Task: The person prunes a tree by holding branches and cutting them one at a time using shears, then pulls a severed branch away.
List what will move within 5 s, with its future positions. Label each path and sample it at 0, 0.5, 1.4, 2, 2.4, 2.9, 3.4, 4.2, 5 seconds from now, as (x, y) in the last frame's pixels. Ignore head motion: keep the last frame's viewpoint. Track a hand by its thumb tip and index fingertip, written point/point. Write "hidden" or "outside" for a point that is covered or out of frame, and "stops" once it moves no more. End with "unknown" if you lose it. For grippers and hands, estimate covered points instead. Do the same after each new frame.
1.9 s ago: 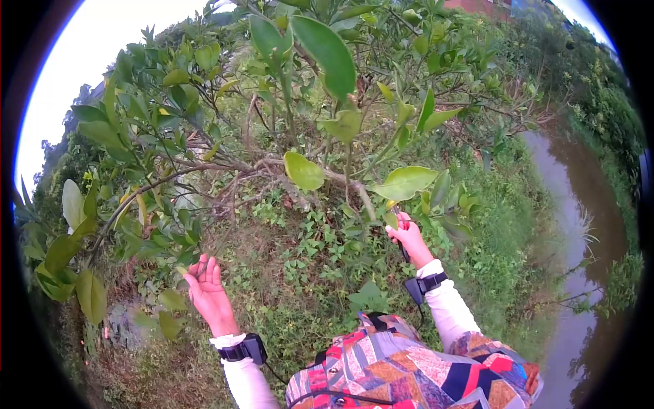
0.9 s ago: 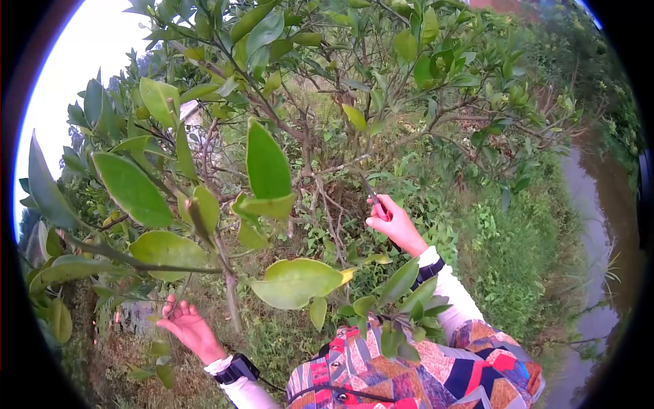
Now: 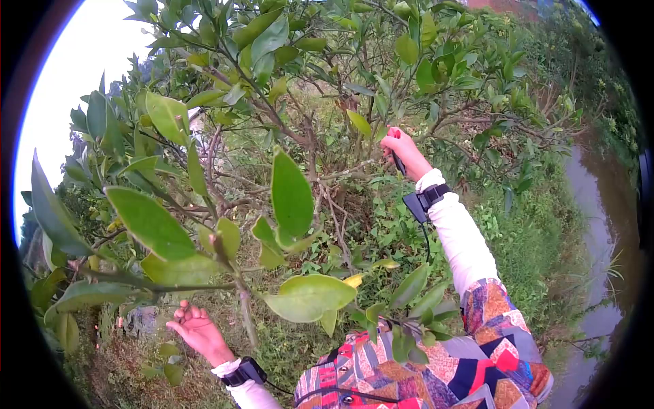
red and black pruning shears: (395, 143) (390, 140) (362, 115) (370, 119) (376, 128) (388, 127) (381, 119) (376, 115) (360, 108)
left hand: (165, 320)/(179, 311) (169, 319)/(183, 313) (194, 349)/(205, 335) (252, 303)/(246, 291) (340, 248)/(332, 239) (339, 254)/(337, 247) (354, 233)/(343, 212) (296, 256)/(316, 266) (293, 265)/(322, 270)
right hand: (379, 136)/(382, 135) (378, 137)/(387, 132) (360, 110)/(366, 104) (369, 120)/(373, 111) (376, 133)/(377, 123) (391, 126)/(378, 128) (372, 124)/(374, 120) (367, 126)/(372, 113) (361, 113)/(365, 111)

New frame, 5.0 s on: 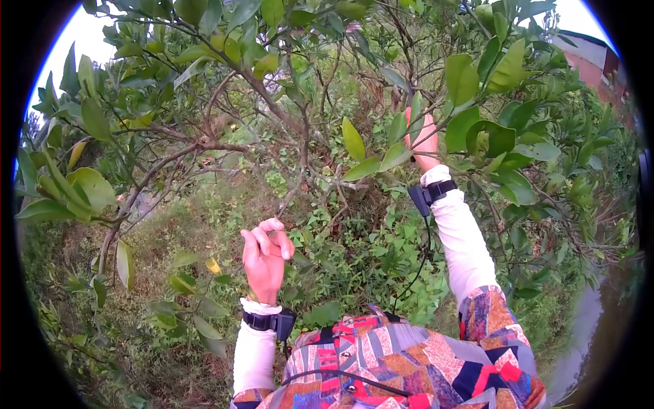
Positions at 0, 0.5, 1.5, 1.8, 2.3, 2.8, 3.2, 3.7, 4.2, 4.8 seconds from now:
red and black pruning shears: (408, 107) (403, 116) (397, 112) (402, 117) (404, 116) (398, 105) (400, 110) (400, 128) (430, 111) (410, 121)
leafy citrus branch: (450, 128) (450, 128) (163, 115) (176, 115) (184, 123) (176, 145) (188, 137) (189, 122) (180, 143) (174, 166)
left hand: (239, 229)/(263, 248) (354, 209)/(332, 167) (241, 175)/(255, 178) (245, 175)/(258, 177) (248, 179)/(260, 182) (254, 191)/(264, 192) (254, 187)/(264, 191) (250, 177)/(261, 182) (246, 189)/(258, 193) (252, 210)/(262, 209)
right hand: (405, 113)/(411, 113) (401, 119)/(412, 118) (393, 120)/(404, 116) (397, 122)/(407, 120) (403, 123)/(413, 119) (393, 112)/(408, 102) (395, 114)/(406, 110) (394, 140)/(403, 140) (426, 109)/(417, 108) (398, 119)/(402, 116)

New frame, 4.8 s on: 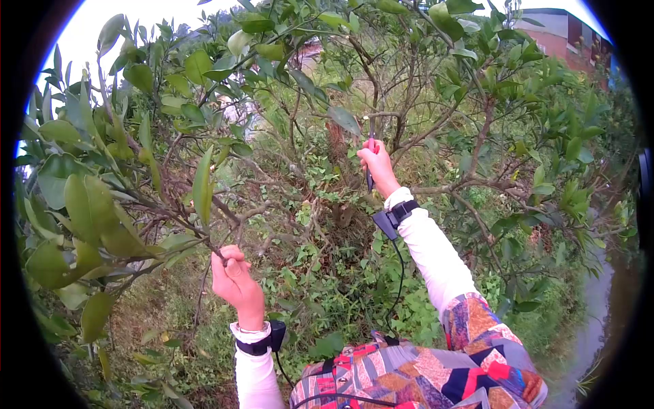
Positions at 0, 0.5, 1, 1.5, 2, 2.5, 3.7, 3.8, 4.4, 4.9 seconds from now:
red and black pruning shears: (371, 146) (375, 142) (378, 142) (379, 144) (391, 159) (364, 222) (412, 204) (426, 188) (410, 178) (409, 169)
leafy citrus branch: (148, 225) (157, 257) (150, 270) (151, 221) (160, 198) (147, 218) (159, 181) (160, 173) (167, 148) (173, 134)
left hand: (227, 253)/(237, 252) (245, 280)/(253, 276) (244, 286)/(254, 282) (236, 258)/(249, 257) (235, 241)/(245, 243) (225, 250)/(238, 250) (211, 235)/(224, 240) (215, 234)/(228, 239) (222, 200)/(236, 206) (212, 186)/(224, 197)
right hand: (358, 147)/(363, 143) (365, 143)/(374, 133) (367, 140)/(378, 134) (367, 143)/(378, 145) (381, 156)/(382, 155) (361, 224)/(359, 225) (398, 201)/(405, 209) (411, 181)/(418, 190) (406, 157)/(407, 165) (411, 150)/(410, 158)

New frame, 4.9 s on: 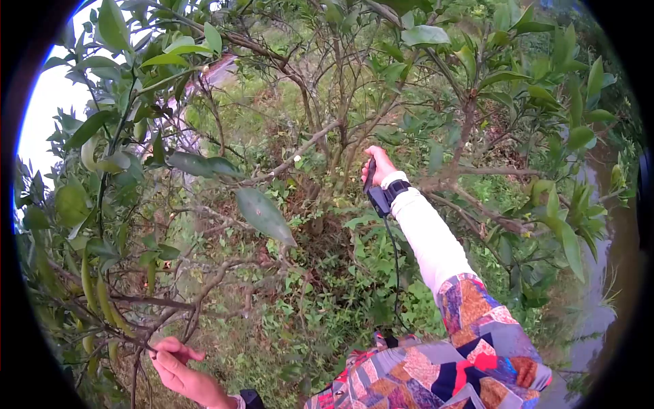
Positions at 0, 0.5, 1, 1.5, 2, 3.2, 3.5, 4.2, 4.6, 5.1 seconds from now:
red and black pruning shears: (371, 168) (370, 155) (369, 156) (371, 152) (372, 152) (370, 149) (368, 151) (371, 157) (353, 173) (380, 243)
leafy citrus branch: (87, 317) (89, 326) (89, 317) (90, 315) (88, 312) (87, 314) (83, 315) (82, 315) (91, 326) (104, 343)
left hand: (156, 348)/(174, 347) (153, 351)/(172, 350) (148, 348)/(176, 348) (148, 348)/(176, 347) (150, 345)/(175, 347) (146, 349)/(172, 350) (144, 351)/(171, 352) (147, 348)/(169, 351) (154, 356)/(177, 357) (171, 369)/(188, 361)
right hand: (366, 145)/(368, 154) (364, 138)/(367, 146) (363, 144)/(366, 152) (363, 144)/(366, 148) (366, 139)/(366, 145) (371, 125)/(370, 138) (368, 129)/(366, 137) (371, 144)/(370, 146) (357, 149)/(357, 156) (375, 239)/(372, 243)

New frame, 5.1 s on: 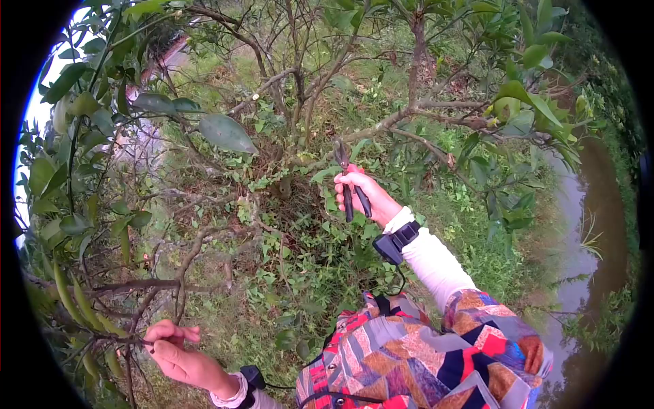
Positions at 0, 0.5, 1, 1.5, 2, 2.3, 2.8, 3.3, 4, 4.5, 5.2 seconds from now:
red and black pruning shears: (348, 178) (361, 226) (329, 218) (335, 192) (333, 188) (335, 190) (334, 190) (350, 193) (366, 195) (366, 201) (362, 195)
leafy citrus branch: (82, 322) (95, 332) (84, 332) (73, 325) (66, 308) (64, 309) (69, 310) (77, 320) (80, 328) (87, 333) (87, 308)
left hand: (152, 339)/(169, 328) (168, 344)/(181, 323) (150, 349)/(169, 329) (146, 346)/(166, 332) (147, 324)/(163, 328) (136, 335)/(155, 330) (141, 339)/(159, 332) (146, 345)/(165, 333) (152, 347)/(172, 337) (150, 350)/(168, 338) (141, 332)/(164, 325)
right hand: (343, 174)/(341, 179) (349, 221)/(354, 225) (319, 209)/(323, 212) (326, 187)/(330, 193) (325, 185)/(330, 187) (328, 188)/(332, 190) (328, 190)/(331, 190) (344, 186)/(346, 186) (365, 183)/(359, 189) (367, 192)/(356, 194) (358, 183)/(356, 189)

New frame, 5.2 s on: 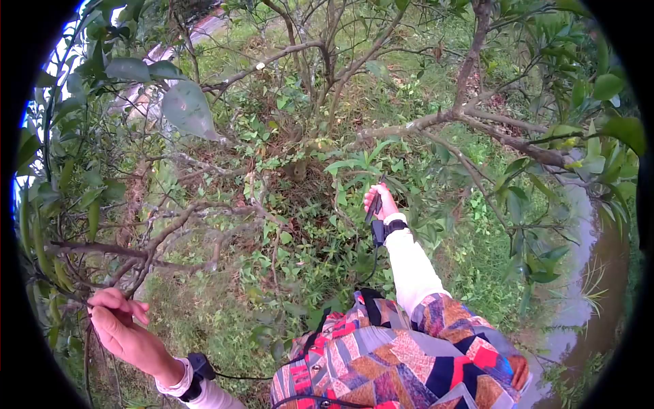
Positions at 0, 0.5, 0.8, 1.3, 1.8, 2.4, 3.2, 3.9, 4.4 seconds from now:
red and black pruning shears: (377, 196) (380, 212) (382, 205) (384, 190) (385, 191) (384, 182) (377, 189) (385, 190) (381, 194)
leafy citrus branch: (46, 271) (52, 294) (56, 294) (55, 302) (56, 303) (69, 273) (120, 203) (112, 210) (115, 217)
left hand: (92, 305)/(116, 303) (111, 323)/(135, 317) (115, 323)/(138, 316) (109, 326)/(132, 319) (110, 327)/(130, 317) (150, 307)/(167, 299) (196, 269)/(178, 255) (190, 283)/(189, 269) (194, 275)/(192, 263)
right hand: (375, 182)/(372, 188) (371, 202)/(374, 206) (373, 199)/(378, 204) (374, 189)/(387, 193) (376, 189)/(387, 193) (376, 189)/(390, 186) (371, 190)/(378, 193) (382, 187)/(386, 192) (378, 198)/(385, 196)

